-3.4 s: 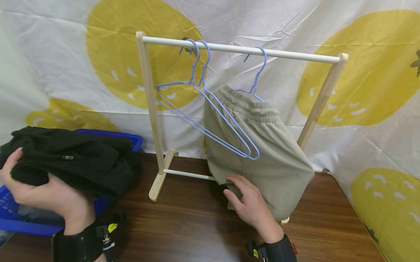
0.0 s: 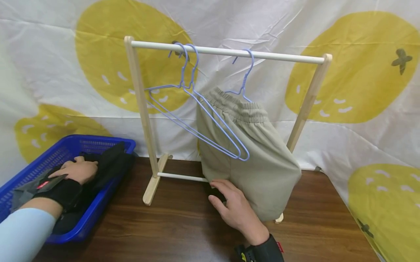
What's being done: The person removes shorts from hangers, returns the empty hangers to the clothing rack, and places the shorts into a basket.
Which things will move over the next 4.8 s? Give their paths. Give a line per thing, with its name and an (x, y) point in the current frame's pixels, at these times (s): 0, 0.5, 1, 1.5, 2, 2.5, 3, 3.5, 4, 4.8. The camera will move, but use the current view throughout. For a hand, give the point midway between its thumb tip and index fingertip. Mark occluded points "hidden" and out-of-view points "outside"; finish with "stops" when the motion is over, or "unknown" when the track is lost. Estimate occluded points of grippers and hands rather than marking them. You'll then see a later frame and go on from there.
right hand: (207, 185) (206, 186) (206, 186) (209, 183) (217, 178) (229, 173) (245, 167) (278, 164) (284, 158) (279, 159)

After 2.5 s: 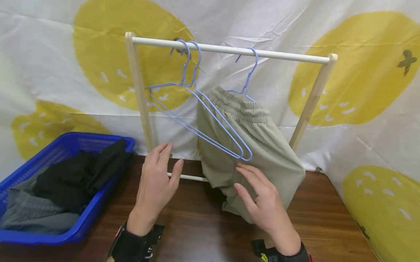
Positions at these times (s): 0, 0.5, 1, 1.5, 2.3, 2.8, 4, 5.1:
khaki shorts: (249, 152) (249, 152) (249, 152) (249, 154) (248, 154) (247, 155) (249, 149) (258, 159)
blue wire hanger: (243, 95) (243, 95) (243, 95) (243, 95) (244, 94) (244, 95) (251, 87) (258, 100)
left hand: (176, 151) (186, 155) (198, 162) (207, 169) stops
right hand: (230, 173) (248, 168) (282, 165) (287, 159) (282, 159) (283, 161) (287, 162) (310, 164)

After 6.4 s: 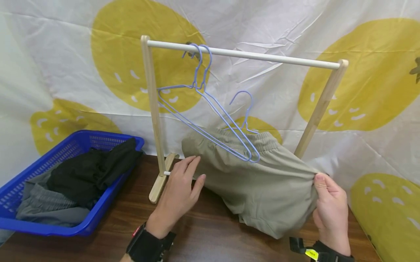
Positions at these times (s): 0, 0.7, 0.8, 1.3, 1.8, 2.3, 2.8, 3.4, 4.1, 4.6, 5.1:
khaki shorts: (257, 180) (253, 189) (251, 190) (249, 196) (246, 200) (238, 204) (233, 207) stops
blue wire hanger: (243, 131) (232, 146) (229, 150) (224, 157) (217, 167) (214, 177) (223, 182) (235, 187) (237, 182) (240, 183) (247, 178)
left hand: (200, 163) (192, 159) (191, 159) (191, 163) (190, 176) (188, 187) (193, 185) (202, 181) (198, 174) (187, 172) (179, 167)
right hand: (301, 169) (294, 173) (291, 174) (286, 176) (278, 183) (268, 188) (253, 181) (239, 189) (246, 186) (251, 186) (259, 184)

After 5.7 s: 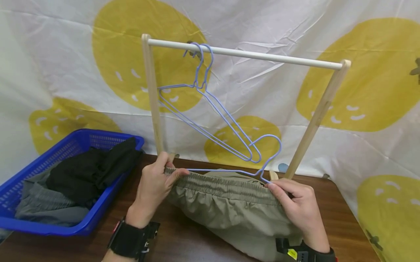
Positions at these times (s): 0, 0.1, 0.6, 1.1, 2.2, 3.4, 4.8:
blue wire hanger: (248, 176) (248, 175) (249, 174) (249, 172) (251, 172) (257, 172) (264, 172)
left hand: (178, 168) (177, 168) (175, 162) (171, 159) (185, 165) (195, 173) (192, 161)
right hand: (261, 182) (261, 182) (262, 181) (262, 178) (263, 176) (264, 173) (271, 171)

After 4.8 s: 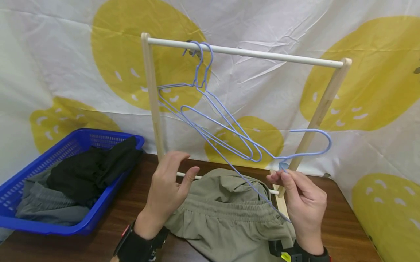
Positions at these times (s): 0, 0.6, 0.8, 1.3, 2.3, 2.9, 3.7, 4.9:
blue wire hanger: (264, 172) (253, 176) (249, 178) (244, 182) (238, 186) (232, 174) (251, 150) (293, 129)
left hand: (192, 160) (191, 155) (191, 154) (190, 154) (186, 158) (177, 154) (178, 147) (185, 150)
right hand: (271, 170) (261, 173) (259, 175) (254, 178) (260, 179) (277, 188) (294, 180) (315, 173)

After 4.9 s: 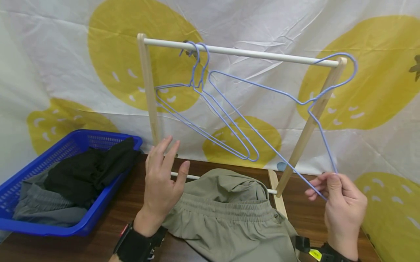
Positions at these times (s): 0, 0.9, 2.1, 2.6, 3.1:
blue wire hanger: (290, 128) (281, 122) (260, 116) (256, 119) (256, 120)
right hand: (312, 172) (303, 164) (291, 149) (285, 153) (278, 167)

